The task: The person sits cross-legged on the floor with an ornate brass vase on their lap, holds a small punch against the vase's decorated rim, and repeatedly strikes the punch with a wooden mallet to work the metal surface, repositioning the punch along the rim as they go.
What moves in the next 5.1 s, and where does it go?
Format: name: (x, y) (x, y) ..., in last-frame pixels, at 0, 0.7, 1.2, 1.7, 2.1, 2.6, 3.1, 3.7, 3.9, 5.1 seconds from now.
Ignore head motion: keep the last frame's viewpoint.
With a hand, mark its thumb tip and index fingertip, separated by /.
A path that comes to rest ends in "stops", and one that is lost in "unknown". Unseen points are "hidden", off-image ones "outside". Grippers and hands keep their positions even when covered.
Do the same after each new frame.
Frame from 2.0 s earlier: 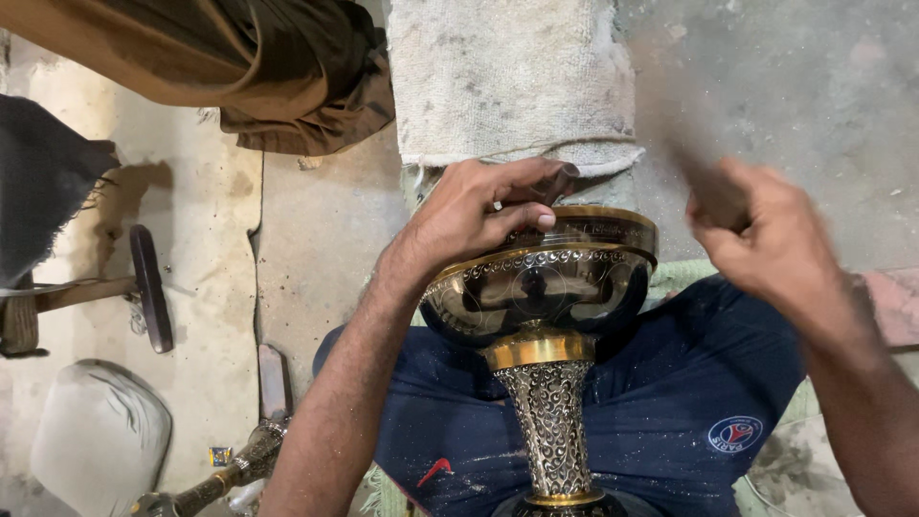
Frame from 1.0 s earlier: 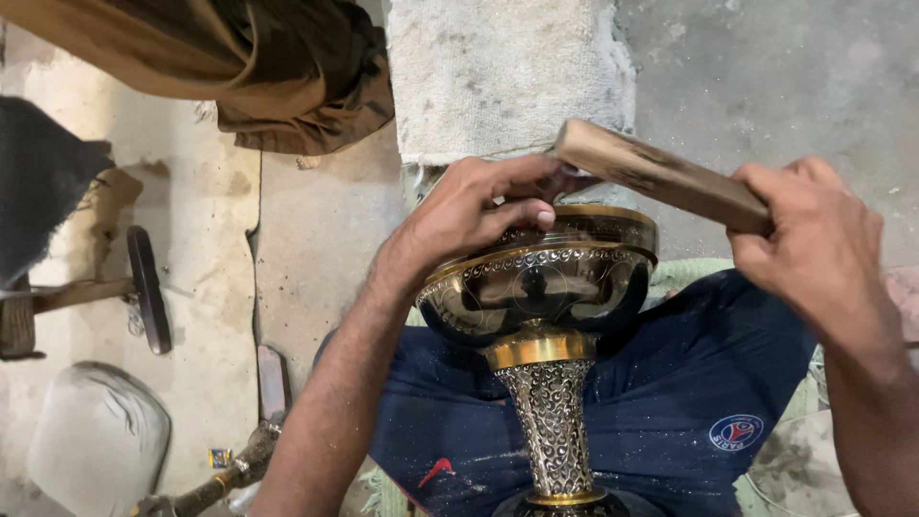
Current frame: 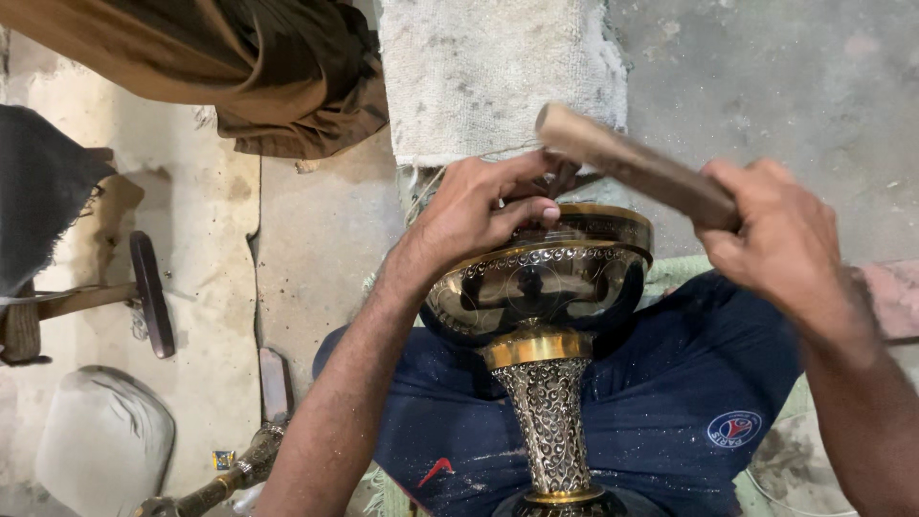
small metal punch: (559, 181) (563, 181) (559, 176) (565, 181) (572, 183) (576, 182) (576, 185) (581, 179) (572, 165) (614, 177)
wooden mallet stick: (640, 167) (720, 116) (669, 172) (684, 140) (657, 175) (760, 130) (667, 163) (752, 128) (674, 167) (763, 143)
left hand: (554, 212)/(559, 172) (550, 213)/(559, 166) (550, 209)/(563, 160) (562, 219)/(573, 160) (566, 215)/(568, 172) (567, 211)/(575, 164) (565, 216)/(574, 174) (567, 205)/(583, 159) (564, 195)/(579, 150) (602, 212)/(625, 152)
right hand: (701, 218)/(698, 209) (693, 213)/(702, 207) (745, 214)/(733, 199) (716, 233)/(709, 211) (702, 237)/(707, 222) (697, 220)/(708, 211) (723, 225)/(717, 209) (710, 209)/(723, 197) (726, 236)/(727, 221) (729, 262)/(754, 206)

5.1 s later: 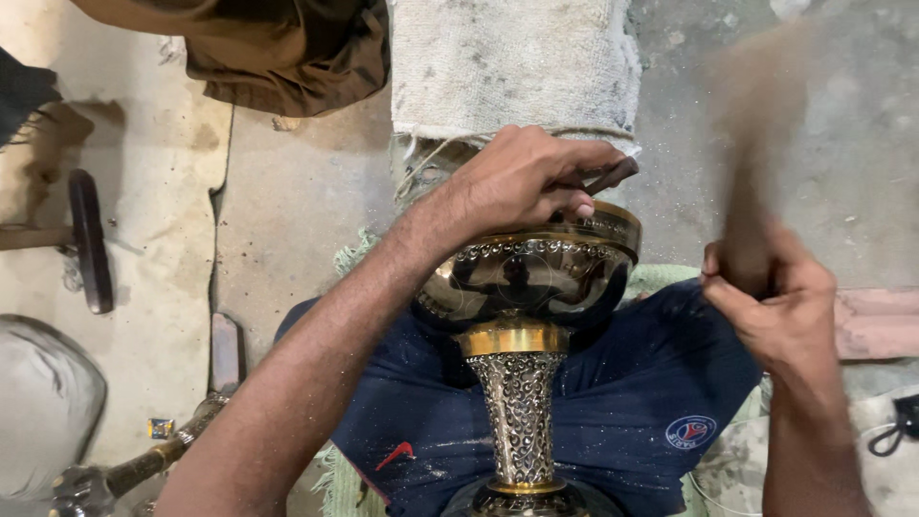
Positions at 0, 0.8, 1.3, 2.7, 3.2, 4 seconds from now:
wooden mallet stick: (751, 165) (669, 186) (748, 161) (758, 163) (678, 187) (699, 177)
left hand: (593, 211)/(623, 155) (584, 218)/(609, 174) (580, 214)/(607, 168) (585, 218)/(617, 167) (587, 216)/(612, 177) (594, 217)/(615, 183)
right hand: (703, 275)/(733, 224) (691, 268)/(703, 194) (707, 268)/(732, 209) (693, 276)/(732, 217) (699, 273)/(718, 204) (696, 271)/(740, 197)

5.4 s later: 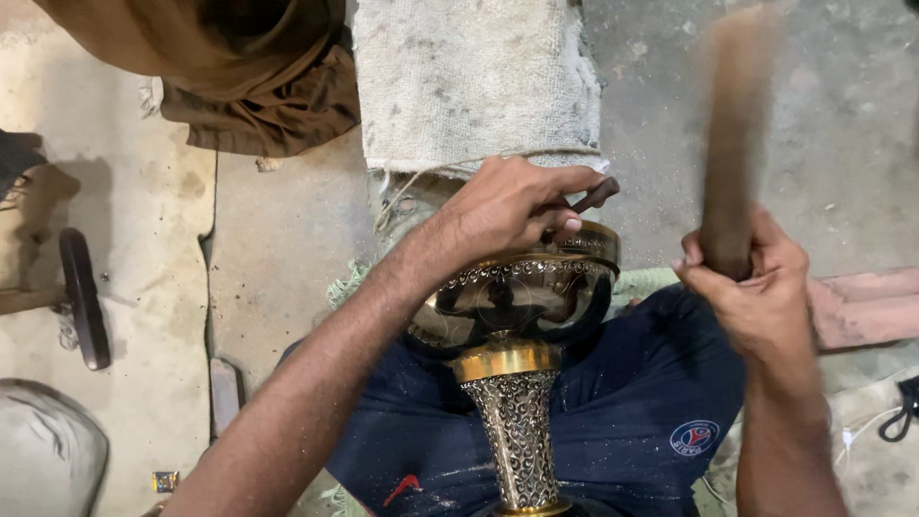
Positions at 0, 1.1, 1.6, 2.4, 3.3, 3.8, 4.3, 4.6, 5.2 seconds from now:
wooden mallet stick: (735, 146) (664, 197) (734, 182) (746, 182) (695, 181) (668, 202) (730, 188) (667, 198) (702, 187)
right hand: (681, 263)/(704, 223) (663, 270)/(673, 249) (667, 258)/(683, 250) (673, 260)/(687, 254) (670, 265)/(686, 241) (666, 280)/(680, 236) (662, 274)/(684, 218) (658, 279)/(687, 218) (673, 269)/(696, 230)

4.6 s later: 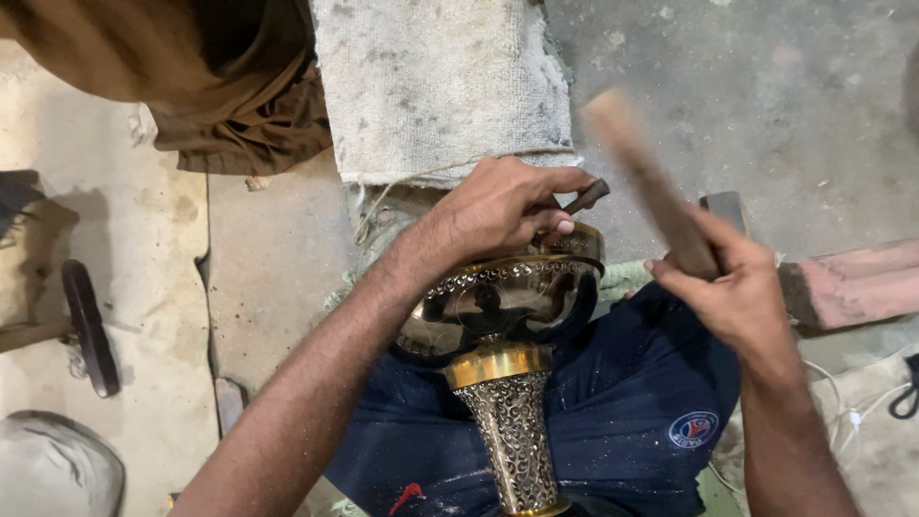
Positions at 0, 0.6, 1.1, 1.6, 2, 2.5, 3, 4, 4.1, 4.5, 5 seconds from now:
ornate brass vase: (494, 333) (494, 333) (494, 333) (494, 333) (495, 329) (490, 330) (492, 331) (499, 323) (498, 324) (510, 315) (490, 335)
small metal punch: (584, 198) (589, 192) (505, 113) (250, 313) (285, 343) (311, 313) (335, 297) (345, 297) (342, 283) (285, 273) (300, 328)
wooden mallet stick: (653, 187) (689, 173) (709, 207) (631, 326) (516, 318) (559, 333) (670, 342) (676, 394) (672, 393) (656, 376) (591, 266)
left hand: (575, 229)/(592, 192) (576, 223)/(597, 173) (499, 150)/(518, 109) (306, 303)/(269, 301) (325, 338)/(302, 334) (354, 298)/(324, 296) (364, 265)/(358, 273) (381, 258)/(364, 271) (386, 256)/(359, 267) (315, 251)/(313, 259) (358, 321)/(325, 335)
right hand: (651, 269)/(676, 206) (666, 258)/(686, 217) (681, 295)/(697, 247) (622, 385)/(648, 309) (530, 386)/(527, 281) (561, 383)/(555, 291) (666, 367)/(665, 325) (647, 486)/(623, 424) (649, 475)/(625, 409) (635, 459)/(606, 393) (597, 379)/(577, 364)

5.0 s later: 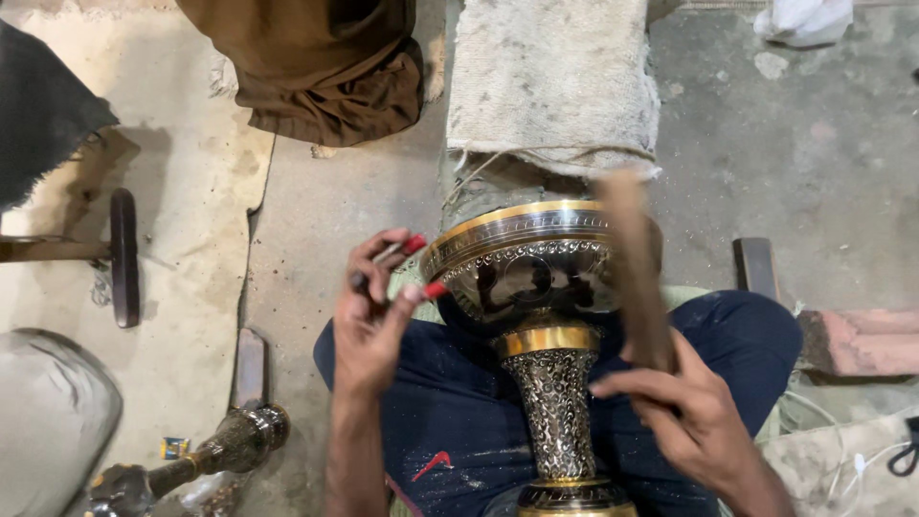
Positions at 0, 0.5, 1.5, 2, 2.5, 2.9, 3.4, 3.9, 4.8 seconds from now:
small metal punch: (362, 284) (432, 448) (389, 262) (495, 206) (531, 210) stops
wooden mallet stick: (638, 280) (475, 278) (797, 416) (776, 262) (743, 155) (663, 181) (647, 169) (635, 161) (634, 182)
left hand: (415, 289)/(384, 295) (477, 423)/(463, 437) (410, 274)/(409, 245) (504, 231)/(505, 186) (529, 240)/(537, 194) (531, 239)/(540, 201) (528, 243)/(533, 204) stops
right hand: (627, 386)/(611, 369) (488, 415)/(483, 376) (709, 409)/(735, 382) (737, 353)/(745, 321) (743, 282)/(774, 230) (717, 251)/(695, 162) (698, 245)/(680, 153) (677, 250)/(659, 169) (690, 242)/(672, 166)

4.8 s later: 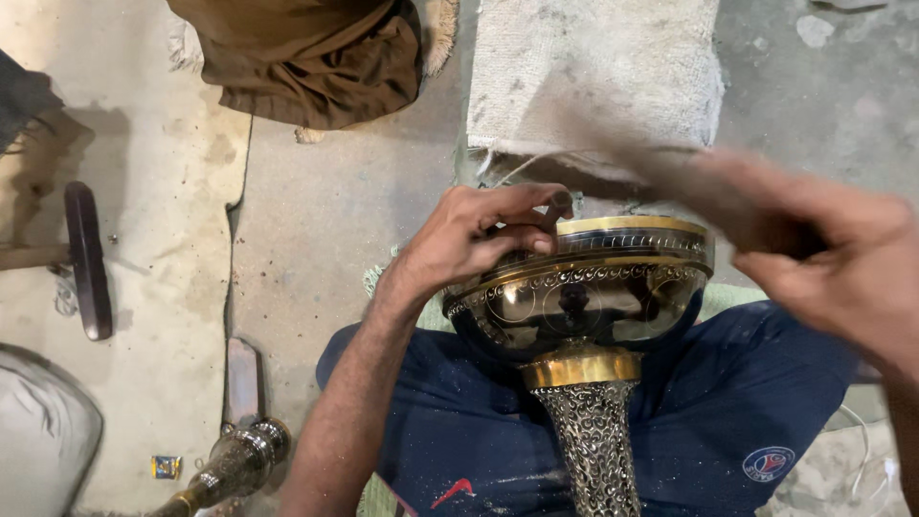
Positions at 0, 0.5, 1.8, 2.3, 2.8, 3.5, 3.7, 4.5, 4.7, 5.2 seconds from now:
small metal punch: (554, 211) (556, 199) (534, 209) (535, 208) (537, 200) (526, 204) stops
wooden mallet stick: (675, 172) (685, 159) (631, 151) (638, 172) (735, 95) (626, 119) (602, 164) (604, 136) (605, 125) (721, 104)
left hand: (544, 241)/(557, 199) (550, 234)/(558, 185) (535, 238)/(535, 197) (534, 235)/(540, 205) (534, 232)/(535, 183) (525, 236)/(525, 194) (526, 235)/(526, 203) (523, 234)/(523, 195) (522, 234)/(524, 204) (522, 234)/(520, 185)
right hand: (736, 242)/(723, 156) (726, 231)/(725, 132) (726, 203)/(715, 184) (748, 202)/(741, 173) (745, 182)/(746, 158) (696, 212)/(670, 96) (693, 223)/(645, 139) (683, 226)/(644, 145) (687, 219)/(649, 142) (698, 200)/(690, 116)

